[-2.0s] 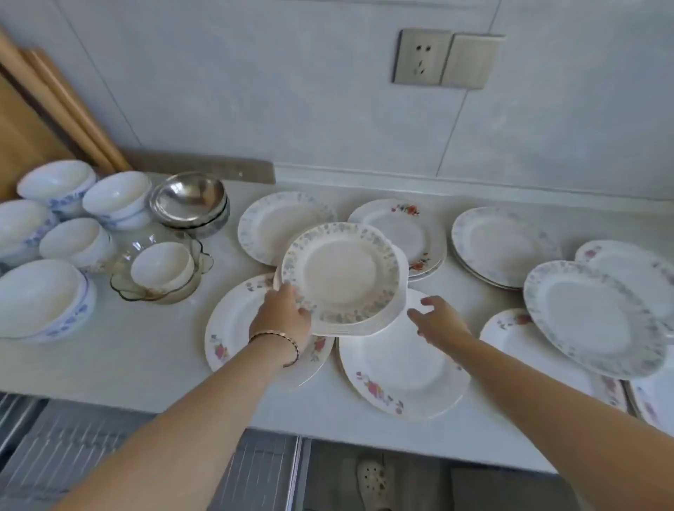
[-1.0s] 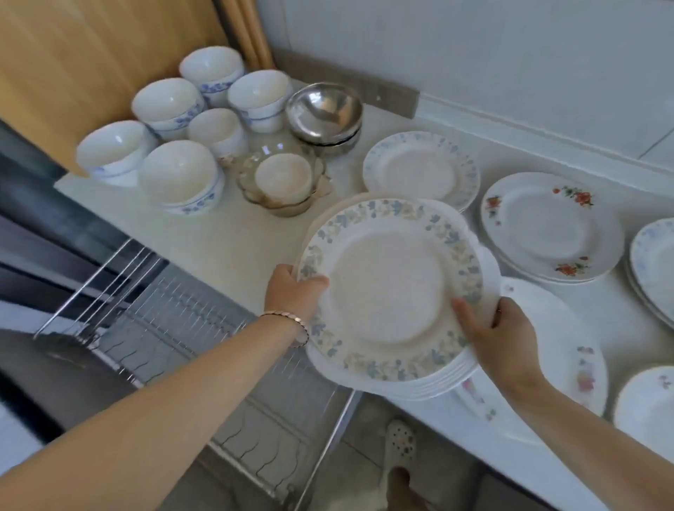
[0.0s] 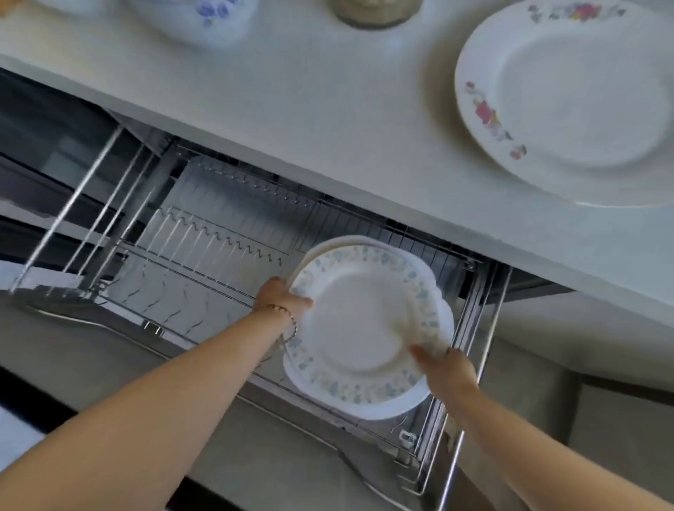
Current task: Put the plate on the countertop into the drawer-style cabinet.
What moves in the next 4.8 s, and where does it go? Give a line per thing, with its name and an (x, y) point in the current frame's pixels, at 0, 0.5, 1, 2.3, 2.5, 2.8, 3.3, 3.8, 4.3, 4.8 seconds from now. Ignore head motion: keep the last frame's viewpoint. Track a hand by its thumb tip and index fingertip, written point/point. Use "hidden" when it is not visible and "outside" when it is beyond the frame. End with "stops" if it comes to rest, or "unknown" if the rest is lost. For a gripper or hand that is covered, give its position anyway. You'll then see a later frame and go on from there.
stack of plates with gray-blue leaf rim on top: (364, 325) (387, 292) (389, 297) (347, 232) stops
white plates with pink flowers: (584, 100) (584, 100) (584, 100) (506, 155) (365, 287) (295, 371) (391, 303) (388, 299) (388, 300) (456, 280)
left hand: (311, 303)/(296, 296) (340, 271)/(323, 267) (338, 290)/(331, 276) (347, 165)/(366, 137) (263, 274)/(241, 241) (227, 326)/(221, 321) (344, 281)/(325, 275) (346, 292)/(333, 265) (338, 307)/(318, 285) (542, 191)/(569, 192)
right hand: (410, 343)/(427, 357) (433, 324)/(454, 323) (422, 342)/(444, 313) (640, 96)/(638, 81) (483, 250)/(483, 227) (377, 357)/(386, 338) (455, 322)/(459, 309) (438, 326)/(465, 301) (437, 329)/(460, 304) (621, 275)/(570, 258)

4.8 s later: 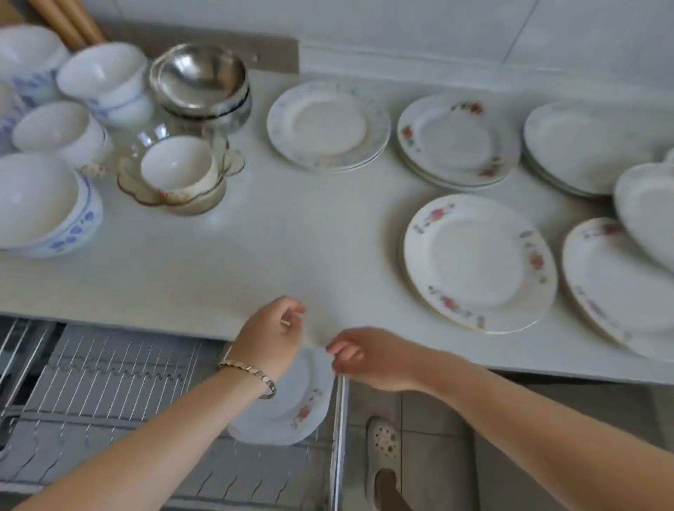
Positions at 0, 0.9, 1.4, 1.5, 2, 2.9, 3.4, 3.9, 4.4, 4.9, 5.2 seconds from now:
white gold-rimmed plates with pink flowers: (479, 263) (431, 281) (213, 464) (197, 476) (274, 393) (274, 384) stops
white plates with pale blue patterned rim: (329, 125) (329, 125) (329, 125) (329, 125) (329, 125) (329, 125) (329, 125) (329, 125) (332, 135) (309, 233) (176, 384)
left hand: (296, 315)/(309, 312) (367, 295)/(366, 286) (96, 490)/(107, 470) (84, 491)/(97, 473) (202, 394)/(207, 388) (224, 400)/(222, 387) (226, 268)/(238, 268) (306, 170)/(283, 163) (317, 170)/(301, 163) (264, 291)/(242, 269) (124, 451)/(91, 429)
right hand: (330, 360)/(323, 348) (489, 242)/(499, 239) (261, 421)/(277, 412) (242, 438)/(260, 426) (312, 393)/(317, 385) (303, 407)/(308, 384) (276, 259)/(276, 253) (363, 109)/(376, 99) (383, 117)/(375, 119) (355, 223)/(360, 200) (239, 370)/(259, 330)

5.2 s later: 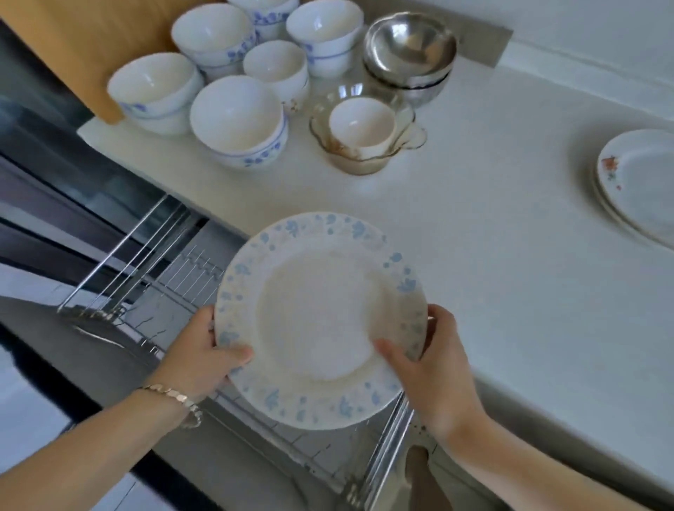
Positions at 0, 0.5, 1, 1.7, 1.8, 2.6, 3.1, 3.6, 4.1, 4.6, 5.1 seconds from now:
white plates with pale blue patterned rim: (321, 319) (275, 381) (345, 351) (347, 349) (347, 349) (489, 402) (489, 402) (489, 402) (489, 402) (489, 402) hidden
white plates with red-orange flowers: (642, 184) (642, 184) (642, 184) (642, 184) (642, 184) (642, 184) (642, 184) (643, 212) (443, 317) (288, 395) (347, 360)
left hand: (252, 352)/(241, 322) (232, 373)/(238, 355) (305, 337)/(299, 320) (317, 351)/(301, 335) (314, 359)/(298, 336) (509, 273)/(531, 284) (621, 225)/(581, 212) (612, 230)/(587, 222) (378, 335)/(372, 307) (222, 387)/(229, 369) (299, 343)/(297, 337)
right hand: (376, 333)/(407, 305) (322, 415)/(342, 403) (370, 389)/(392, 392) (376, 397)/(392, 390) (375, 402)/(392, 396) (634, 312)/(619, 307) outside outside (507, 309)/(521, 292) (337, 408)/(356, 396) (386, 382)/(404, 378)

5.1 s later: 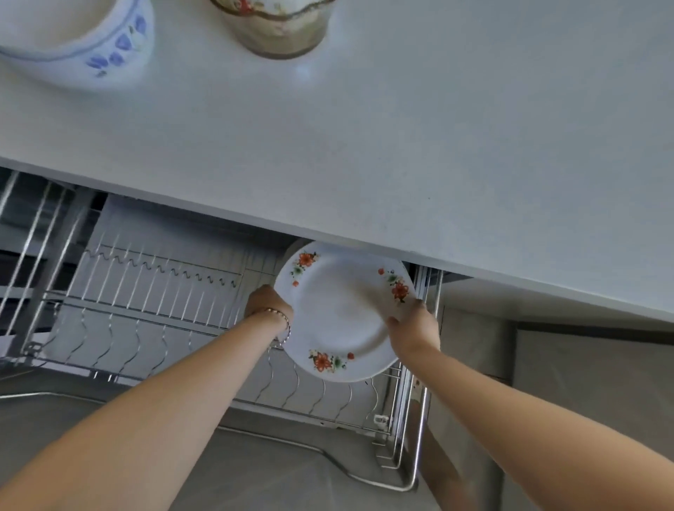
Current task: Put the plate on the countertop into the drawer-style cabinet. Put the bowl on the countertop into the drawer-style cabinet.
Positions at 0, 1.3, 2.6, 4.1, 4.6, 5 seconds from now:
white plates with red-orange flowers: (343, 310) (345, 305) hidden (345, 366) stops
black-rimmed plate with orange tulips: hidden hidden outside (332, 346) (347, 295) (343, 296)
left hand: (283, 312)/(276, 305) (317, 349)/(320, 359) outside (248, 332)/(250, 315) (256, 359)/(261, 343) (276, 374)/(275, 351)
right hand: (396, 319)/(411, 308) (391, 351)/(388, 364) outside (392, 373)/(396, 342) (387, 324)/(391, 300) (396, 335)/(395, 321)

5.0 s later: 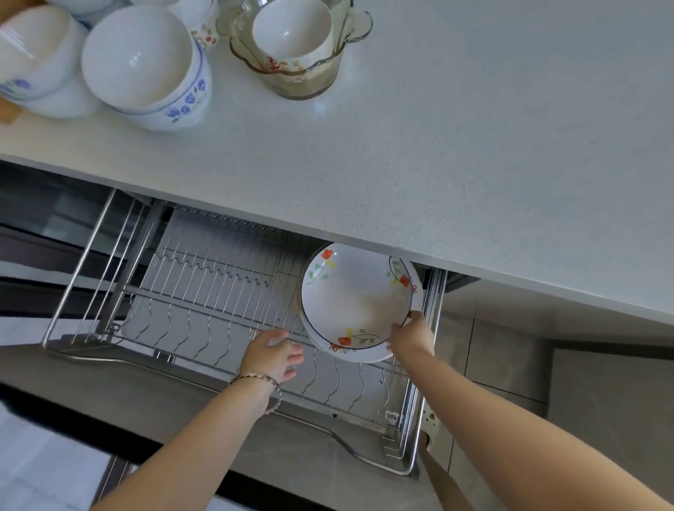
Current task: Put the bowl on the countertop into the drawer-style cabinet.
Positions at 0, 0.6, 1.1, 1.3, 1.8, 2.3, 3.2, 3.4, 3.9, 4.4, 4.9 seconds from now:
scalloped glass dish with small white bowl: (294, 40) (294, 40) (308, 44) (305, 109) (169, 317) (172, 246) (179, 232) stops
stacked white bowls with blue flowers: (145, 65) (145, 65) (145, 65) (145, 65) (145, 65) (145, 65) (145, 65) (145, 65) (145, 65) (143, 127) (297, 418)
left hand: (290, 349)/(292, 333) (245, 115)/(239, 113) (274, 83)/(275, 57) (263, 148)/(260, 118) (136, 364)/(134, 338) (91, 253)/(95, 237) (81, 259)/(98, 237) (89, 253)/(87, 229) (77, 82)/(102, 79) (103, 151)/(114, 105) (252, 403)/(277, 372)
right hand: (400, 329)/(402, 318) (316, 86)/(335, 107) (309, 90)/(318, 65) (312, 156)/(335, 129) (188, 367)/(193, 322) (164, 281)/(201, 259) (175, 260)/(206, 250) (179, 267)/(198, 257) (111, 106)/(113, 100) (170, 161)/(195, 131) (332, 441)/(347, 396)

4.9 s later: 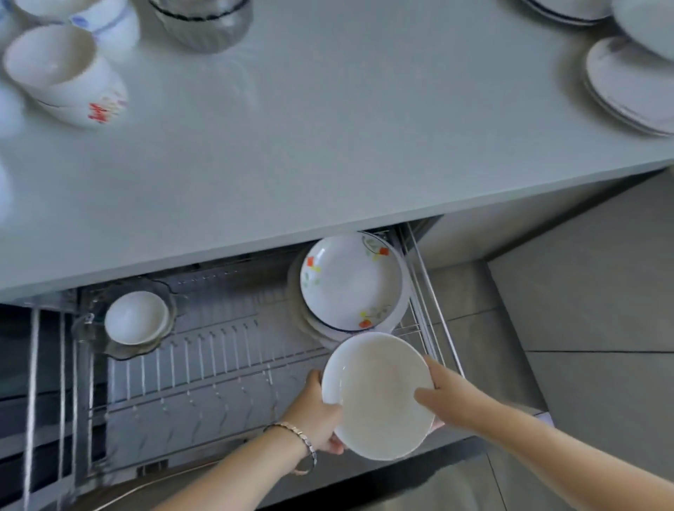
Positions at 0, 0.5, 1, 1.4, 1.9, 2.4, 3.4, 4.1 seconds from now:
stacked white bowls with blue flowers: (378, 395) (410, 368) (409, 371) (414, 368) (411, 369) (405, 368) (409, 368) hidden
left hand: (333, 409)/(334, 374) (381, 381)/(375, 354) (372, 370)/(378, 339) (345, 346)/(356, 343) (326, 319)/(342, 305) (326, 305)/(343, 295) (355, 342)/(366, 352) outside
right hand: (417, 392)/(402, 356) (450, 366)/(443, 351) (422, 339)/(408, 316) (426, 330)/(398, 317) (427, 332)/(398, 319) (419, 334)/(396, 329) (414, 339)/(401, 328) outside/(30, 145)

